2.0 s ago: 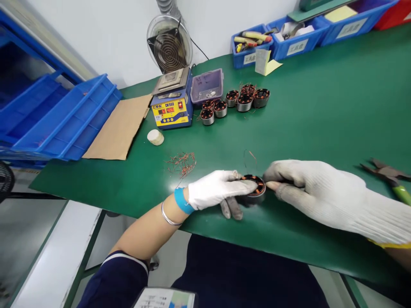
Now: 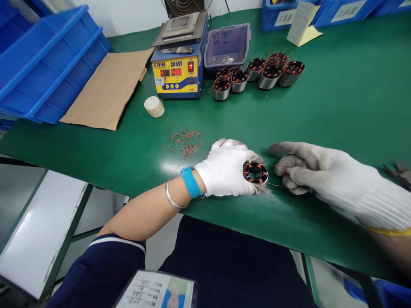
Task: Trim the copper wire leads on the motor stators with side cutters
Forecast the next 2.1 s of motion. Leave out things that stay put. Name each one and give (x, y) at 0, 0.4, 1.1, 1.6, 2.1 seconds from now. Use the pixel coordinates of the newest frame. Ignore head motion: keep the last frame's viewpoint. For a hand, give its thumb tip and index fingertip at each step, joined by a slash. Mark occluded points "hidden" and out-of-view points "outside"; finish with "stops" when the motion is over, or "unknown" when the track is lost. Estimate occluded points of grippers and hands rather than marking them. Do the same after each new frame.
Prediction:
copper-wound motor stator: (256, 174) (255, 172) (255, 174) (263, 172) (265, 163)
left hand: (265, 191)/(260, 163) (264, 192)/(259, 165) (267, 195)/(260, 166) (277, 187)/(259, 146) (275, 184)/(271, 156)
right hand: (281, 169)/(268, 149) (276, 181)/(271, 178) (272, 178)/(265, 178) (281, 173)/(276, 181) (288, 177)/(281, 182)

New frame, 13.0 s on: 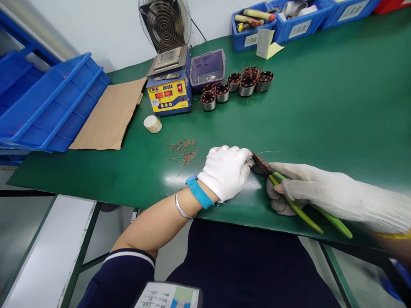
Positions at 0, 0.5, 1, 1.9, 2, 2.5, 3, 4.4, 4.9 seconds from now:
copper-wound motor stator: hidden hidden (247, 161) (240, 160) (240, 160) hidden hidden (239, 165) (233, 166)
green-handled side cutters: (273, 176) (288, 165) (283, 167) (275, 171) (274, 171) (279, 183) (277, 179) hidden (262, 170)
left hand: (245, 162)/(246, 160) (236, 167)/(234, 166) (258, 168)/(243, 149) (247, 165)/(242, 157) (247, 166)/(242, 156) (243, 169)/(243, 157) (247, 165)/(243, 157) (243, 167)/(240, 162) (239, 164)/(237, 161)
right hand: (268, 190)/(266, 184) (283, 176)/(269, 167) unknown

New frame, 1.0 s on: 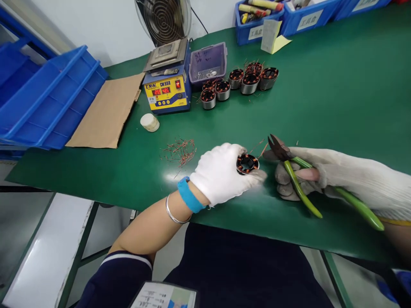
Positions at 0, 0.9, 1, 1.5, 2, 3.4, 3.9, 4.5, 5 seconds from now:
copper-wound motor stator: (247, 164) (239, 162) (239, 163) hidden hidden (239, 168) (232, 169) (223, 170) (280, 134)
green-handled side cutters: (285, 174) (276, 177) (275, 177) (280, 190) (278, 186) hidden (262, 174) (277, 180) (277, 180)
left hand: (259, 172)/(243, 152) (247, 168)/(242, 160) (247, 169)/(242, 159) (242, 172)/(243, 159) (246, 168)/(243, 159) (243, 170)/(239, 164) (238, 167)/(237, 163) (240, 167)/(225, 143) (228, 130)/(214, 127)

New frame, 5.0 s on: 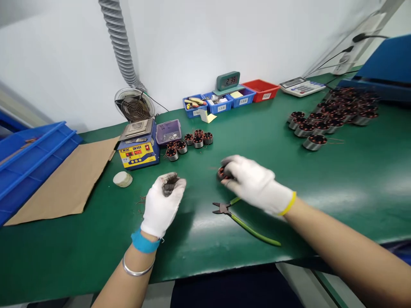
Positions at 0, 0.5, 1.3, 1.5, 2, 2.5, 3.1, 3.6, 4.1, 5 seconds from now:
green-handled side cutters: (230, 210) (230, 210) (230, 210) (230, 210) (230, 210) (232, 213) (263, 175) stops
copper-wound motor stator: (208, 138) (208, 138) (208, 138) (208, 138) (204, 144) (196, 195) (199, 199) (196, 200) (194, 196) (201, 195)
left hand: (185, 179)/(178, 176) (199, 192)/(192, 185) (203, 199)/(199, 193) (206, 201)/(202, 192) (201, 195)/(194, 185) (197, 201)/(193, 180) (200, 194)/(200, 193) (186, 188)/(168, 165) (201, 201)/(182, 171) (210, 201)/(192, 172)
right hand: (226, 180)/(225, 175) (273, 154)/(289, 146) (287, 125)/(315, 113) (245, 140)/(253, 125) (203, 150)/(207, 144) (218, 222)/(211, 196) (203, 219)/(204, 194) (190, 216)/(190, 193) (195, 199)/(194, 198) (213, 159)/(212, 162)

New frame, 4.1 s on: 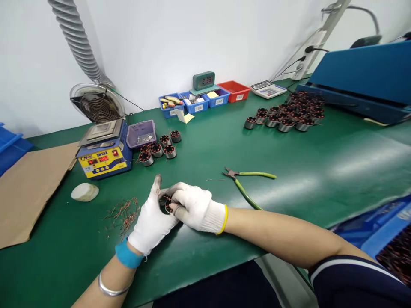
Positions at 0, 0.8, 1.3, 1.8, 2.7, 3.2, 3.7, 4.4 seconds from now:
copper-wound motor stator: (166, 204) (175, 204) (173, 206) (173, 210) (173, 207) (170, 211) stops
left hand: (177, 207)/(157, 176) (186, 206)/(168, 176) (193, 208)/(173, 174) (194, 217)/(183, 178) (195, 208)/(181, 199) (194, 213)/(187, 200) (192, 216)/(186, 204) (191, 218)/(188, 205)
right hand: (170, 206)/(169, 204) (187, 162)/(188, 164) (182, 191)/(186, 192) unknown

